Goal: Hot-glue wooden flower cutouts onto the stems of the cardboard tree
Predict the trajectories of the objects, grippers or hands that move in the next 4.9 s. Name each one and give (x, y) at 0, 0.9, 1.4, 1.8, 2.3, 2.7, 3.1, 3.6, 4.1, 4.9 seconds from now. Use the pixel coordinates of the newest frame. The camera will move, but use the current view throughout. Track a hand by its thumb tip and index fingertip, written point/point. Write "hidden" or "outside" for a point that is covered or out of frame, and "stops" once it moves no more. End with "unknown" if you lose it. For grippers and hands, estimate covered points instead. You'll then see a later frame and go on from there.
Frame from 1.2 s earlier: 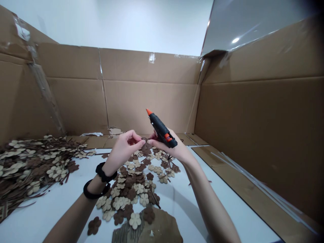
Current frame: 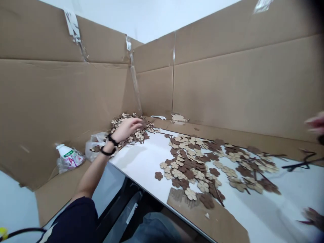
black and orange hot glue gun: hidden hidden hidden hidden hidden hidden (303, 124) (266, 124) (265, 123) outside
clear plastic bag of flowers: (97, 146) (106, 150) (104, 147) (118, 145) stops
brown wooden flower cutout: hidden hidden hidden hidden hidden (218, 149) (214, 121) (210, 120) (211, 120) (213, 117)
left hand: (141, 124)/(142, 124) (100, 134)/(102, 148) (98, 136)/(93, 146) unknown

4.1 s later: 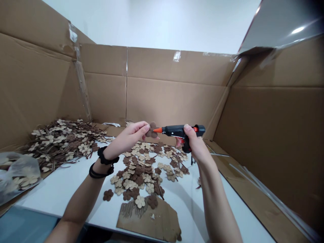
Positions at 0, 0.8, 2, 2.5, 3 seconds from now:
black and orange hot glue gun: (181, 132) (205, 120) (196, 122) (193, 122) (191, 123)
brown wooden flower cutout: (152, 130) (154, 127) (169, 129) (170, 131) (167, 132)
brown wooden flower cutout: hidden hidden hidden (157, 134) (164, 133)
left hand: (151, 126)/(155, 133) (152, 125)/(152, 133) (143, 152)/(142, 151) (157, 136)/(151, 137) (165, 134)/(157, 138)
right hand: (184, 124)/(180, 144) (186, 125)/(185, 123) (177, 130)/(184, 127) (176, 130)/(182, 128) (173, 131)/(179, 129)

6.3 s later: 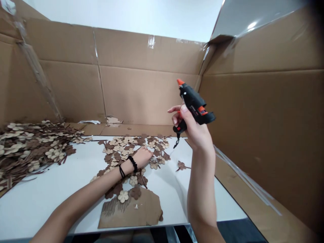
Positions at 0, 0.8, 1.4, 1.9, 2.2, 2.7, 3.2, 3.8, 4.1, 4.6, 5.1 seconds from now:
black and orange hot glue gun: (192, 105) (155, 119) (157, 121) (157, 121) (169, 110) (162, 112) (171, 109) (169, 110) (160, 113) (154, 115) (150, 116)
brown wooden flower cutout: hidden (130, 121) (129, 123) (129, 123) (128, 119) (139, 123) (145, 120) (145, 118) (138, 121) (136, 126) (134, 128)
brown wooden flower cutout: hidden hidden hidden hidden hidden hidden hidden (130, 133) (135, 130) stops
left hand: (150, 155)/(152, 157) (128, 117)/(133, 119) (126, 117)/(133, 120) (127, 118)/(134, 122) (123, 116)/(128, 120) (134, 123)/(136, 128) (128, 146)/(128, 148) (132, 130)/(130, 133) (133, 125)/(132, 128) (133, 124)/(132, 127) (134, 126)/(129, 129)
right hand: (180, 105)/(175, 111) (159, 116)/(151, 129) (158, 114)/(155, 129) (155, 115)/(159, 130) (157, 112)/(158, 117) (146, 122)/(150, 118) (153, 117)/(159, 113) (152, 116)/(157, 115) (146, 118)/(150, 117) (141, 123)/(145, 121) (136, 126)/(143, 122)

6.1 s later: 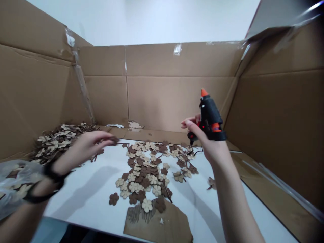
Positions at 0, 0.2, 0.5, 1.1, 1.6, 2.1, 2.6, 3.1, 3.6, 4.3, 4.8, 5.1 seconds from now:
black and orange hot glue gun: (210, 118) (239, 114) (254, 113) (259, 112) (239, 112) (199, 126) (191, 128) (192, 128) (201, 119) (207, 115) (206, 116) (205, 116)
brown wooden flower cutout: hidden hidden hidden hidden (167, 138) (160, 121) (160, 125) (160, 125) (165, 123) (175, 120) stops
brown wooden flower cutout: hidden hidden hidden hidden hidden hidden hidden hidden hidden (162, 148) (164, 136) (166, 127)
right hand: (187, 122)/(192, 122) (207, 118)/(214, 118) (218, 115)/(228, 118) (224, 115)/(233, 117) (216, 113)/(213, 117) (206, 120)/(189, 139) (197, 120)/(187, 142) (197, 118)/(193, 141) (180, 126)/(182, 122) (183, 124)/(190, 121) stops

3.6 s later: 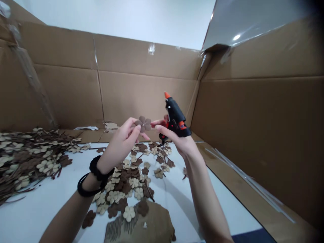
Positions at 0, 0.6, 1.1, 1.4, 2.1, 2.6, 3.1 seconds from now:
black and orange hot glue gun: (176, 118) (181, 114) (180, 115) (179, 115) (168, 120) (163, 122) (164, 120)
brown wooden flower cutout: (143, 124) (153, 121) (154, 120) (154, 119) (146, 128) (146, 130) (147, 131)
brown wooden flower cutout: hidden (142, 149) (143, 138) (144, 128) (145, 130) (146, 132) (146, 132)
left hand: (142, 126)/(144, 129) (137, 148)/(138, 151) unknown
right hand: (158, 127)/(160, 122) (160, 124)/(166, 120) (161, 122)/(167, 119) (161, 122)/(166, 120) (154, 129)/(158, 128) (149, 132)/(154, 127) (150, 131)/(156, 124)

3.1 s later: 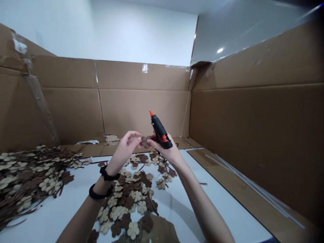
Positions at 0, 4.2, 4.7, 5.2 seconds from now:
black and orange hot glue gun: (160, 131) (199, 134) (197, 132) (203, 120)
right hand: (148, 141)/(153, 135) (177, 130)/(177, 134) (174, 130)/(180, 135) (180, 127)/(184, 129)

